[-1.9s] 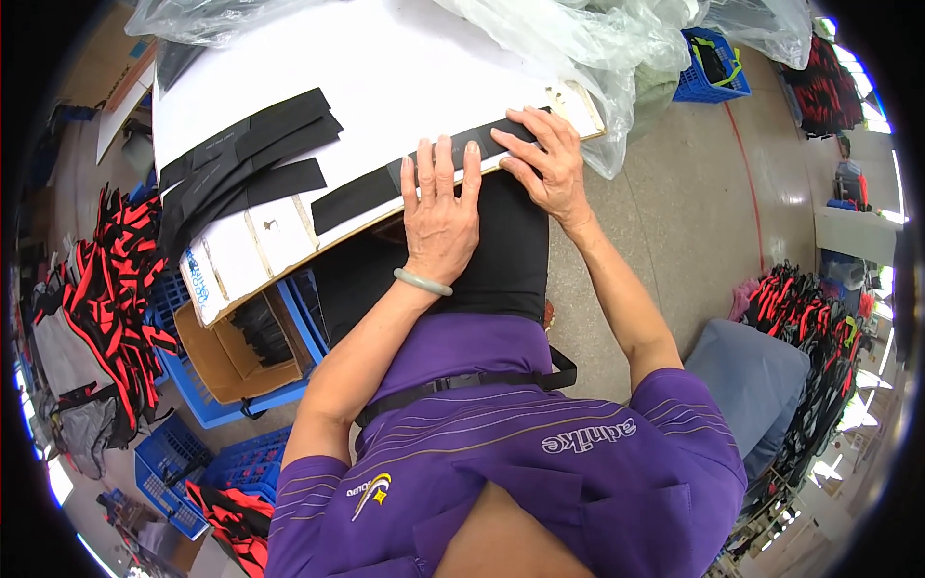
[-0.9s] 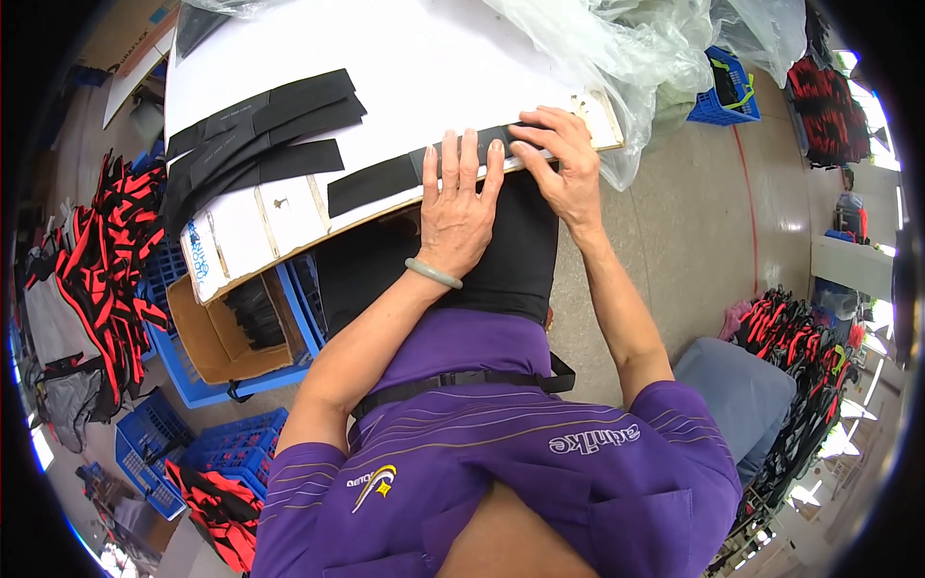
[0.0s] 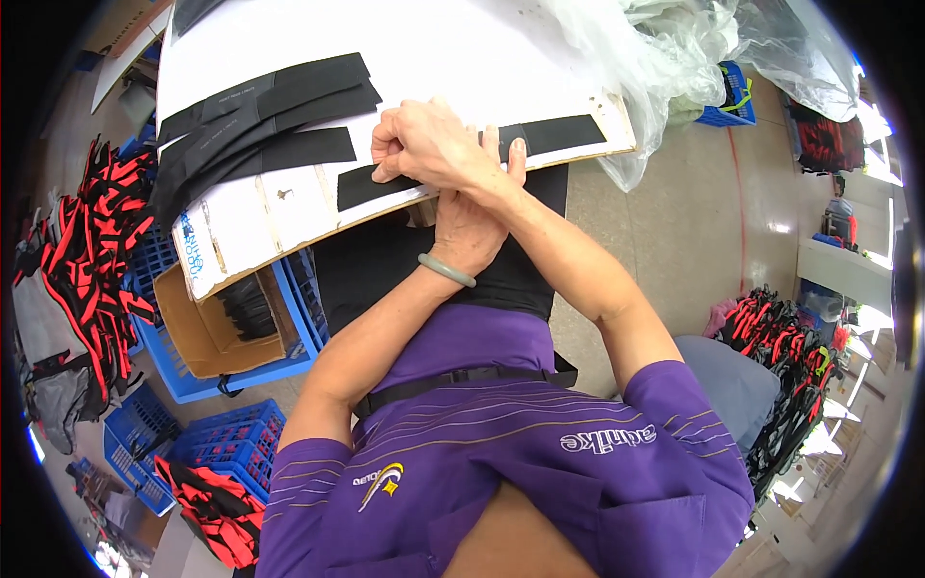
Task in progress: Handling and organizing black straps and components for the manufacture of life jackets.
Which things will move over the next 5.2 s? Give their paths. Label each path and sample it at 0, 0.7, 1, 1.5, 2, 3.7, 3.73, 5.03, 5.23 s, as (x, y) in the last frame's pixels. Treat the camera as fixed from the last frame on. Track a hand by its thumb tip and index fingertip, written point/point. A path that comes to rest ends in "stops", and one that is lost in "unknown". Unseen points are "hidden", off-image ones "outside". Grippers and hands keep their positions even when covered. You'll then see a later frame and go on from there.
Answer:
black strap with rubber sleeve: (484, 149) (455, 160) (453, 159) (221, 86) hidden hidden hidden hidden hidden
stack of black sleeved straps: (257, 127) (257, 127) (257, 127) (257, 127) (257, 181) (396, 172) (397, 168) (207, 351) (219, 304)
left hand: (514, 188)/(521, 145) (511, 194)/(515, 149) (510, 195)/(509, 154) (262, 206)/(248, 195) (233, 172)/(237, 163) (352, 202)/(423, 160) (353, 202)/(427, 160) (179, 352)/(179, 350) (197, 300)/(198, 302)
right hand: (380, 171)/(396, 157) (436, 128)/(435, 120) (527, 167)/(513, 139) (305, 68)/(292, 55) (261, 166)/(265, 138) outside outside/(335, 3) (262, 208)/(249, 191) (276, 208)/(260, 190)

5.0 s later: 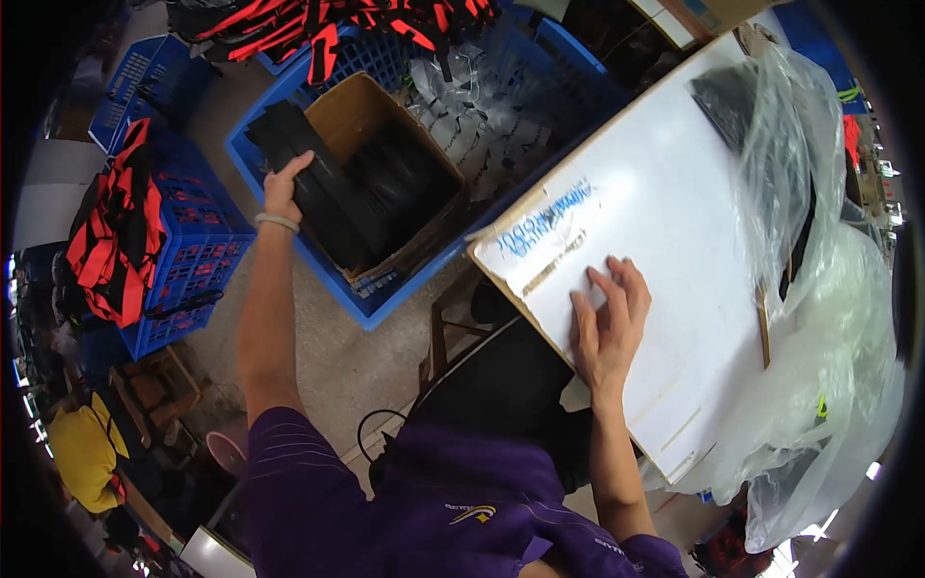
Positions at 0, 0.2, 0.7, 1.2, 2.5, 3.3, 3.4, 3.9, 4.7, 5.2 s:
stack of black sleeved straps: (318, 185) (364, 168) (379, 209) hidden hidden hidden hidden hidden hidden hidden
left hand: (311, 154)/(309, 148) (365, 143)/(358, 140) (440, 216)/(432, 216) (449, 163)/(454, 152) (684, 306)/(680, 307) (710, 427)/(704, 420) (711, 427)/(705, 422) (716, 421)/(711, 418) (707, 376)/(712, 375) (713, 369)/(715, 364)
right hand: (585, 299)/(599, 279) (585, 310)/(598, 287) (579, 328)/(592, 298) (637, 303)/(635, 268) unknown

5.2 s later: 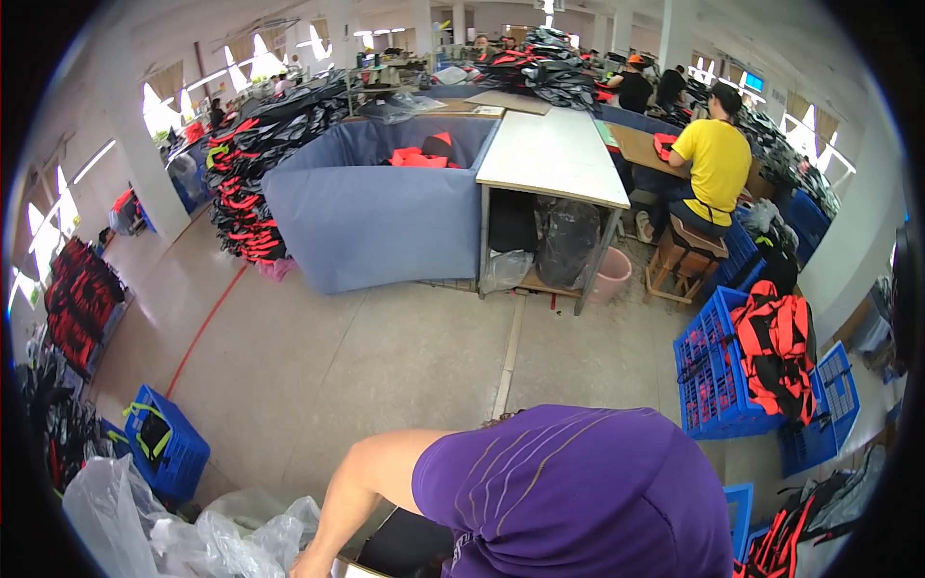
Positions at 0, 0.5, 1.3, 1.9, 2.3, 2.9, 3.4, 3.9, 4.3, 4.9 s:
large clear bag of white and neon material: (166, 535) (166, 535) (166, 535) outside outside outside outside stops
right hand: outside outside (329, 576)/(316, 576) (275, 554)/(261, 542) outside outside outside outside outside outside

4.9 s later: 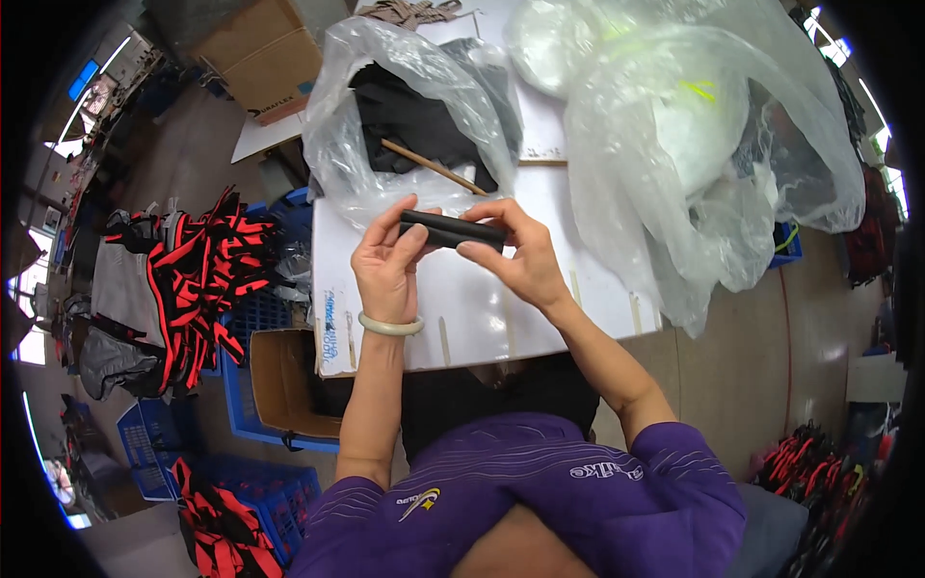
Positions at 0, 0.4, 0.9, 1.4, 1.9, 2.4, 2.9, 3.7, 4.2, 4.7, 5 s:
black rubber handle sleeve: (452, 230) (527, 278) (507, 307) (504, 287) (512, 263) (412, 223) (395, 221) (382, 197) (402, 171) (390, 186) (400, 250)
black webbing strap: hidden hidden hidden hidden hidden hidden hidden (469, 203) (474, 230) (464, 188) (488, 264)
black webbing strap: hidden hidden hidden hidden hidden hidden hidden hidden hidden (504, 210) (540, 169)
left hand: (424, 229)/(412, 199) (488, 276)/(483, 276) (471, 331)/(464, 323) (465, 290)/(461, 287) (478, 254)/(472, 242) (411, 203)/(430, 204) (393, 199)/(409, 192) (393, 173)/(398, 178) (420, 139)/(418, 142) (419, 171)/(415, 174) (430, 254)/(412, 252)
right hand: (469, 244)/(475, 223) (554, 296)/(562, 277) (548, 315)/(567, 297) (538, 310)/(553, 295) (538, 287)/(552, 293) (435, 159)/(433, 145) (441, 172)/(445, 167) (443, 147)/(445, 145) (425, 161)/(428, 157) (462, 135)/(461, 142) (534, 78)/(531, 86)

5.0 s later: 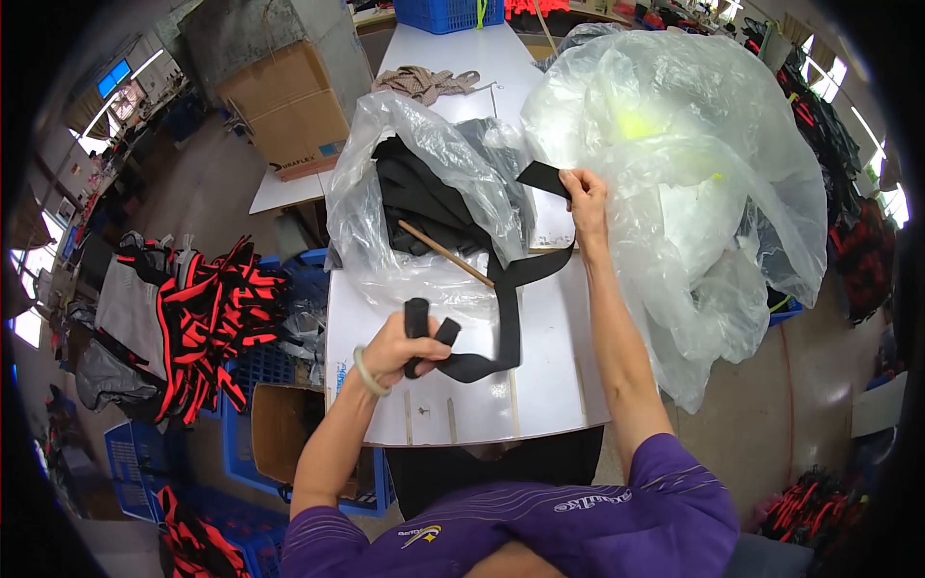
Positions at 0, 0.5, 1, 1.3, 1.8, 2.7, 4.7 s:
black rubber handle sleeve: (416, 335) (215, 463) (403, 311) (437, 351) (465, 376) (460, 351) (495, 345)
black webbing strap: (499, 354) (306, 494) (491, 340) (582, 394) (529, 369) (532, 371) (464, 304)
black webbing strap: (549, 260) (478, 234) hidden hidden hidden hidden hidden
left hand: (445, 342)/(428, 340) (238, 462)/(219, 443) (433, 287)/(426, 301) (478, 337)/(474, 337) (501, 360)/(495, 364) (478, 335)/(471, 334) (521, 330)/(535, 316)
right hand: (549, 170)/(545, 177) (453, 157)/(456, 160) (446, 294)/(440, 287) (516, 343)/(501, 342) (511, 371)/(521, 356) (533, 375)/(542, 376) (499, 388)/(507, 372)

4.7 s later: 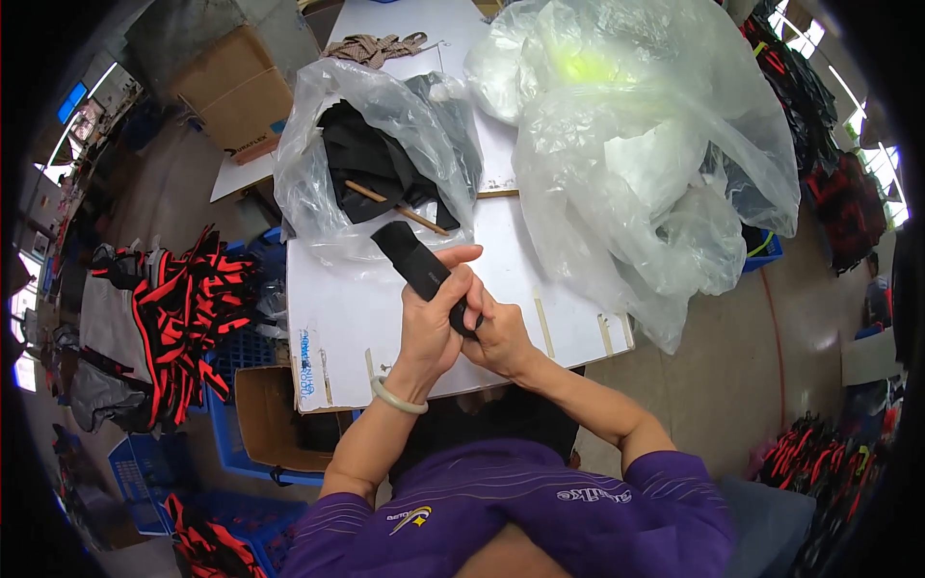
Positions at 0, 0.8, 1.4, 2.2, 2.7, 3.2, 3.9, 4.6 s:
large clear bag of white and neon material: (636, 152) (636, 152) (636, 152) (636, 152) (636, 152) (636, 152) (636, 152) (628, 120)
black rubber handle sleeve: (437, 285) (494, 354) (486, 329) (479, 296) (484, 285) (483, 285) (524, 264) (554, 238)
black webbing strap: (405, 249) (497, 330) (487, 339) (480, 304) (466, 271) (456, 253) (499, 234) (554, 238)
left hand: (460, 266)/(477, 251) (533, 343)/(538, 347) (506, 320)/(531, 328) (487, 330)/(492, 332) (466, 245)/(487, 228) (459, 234)/(487, 254) (513, 214)/(518, 246) (592, 249)/(587, 253)
right hand: (456, 335)/(460, 316) (502, 320)/(511, 308) (466, 201)/(463, 209) (474, 263)/(474, 266) (508, 302)/(505, 288) (505, 315)/(508, 304) (533, 299)/(546, 284) (602, 168)/(604, 159)

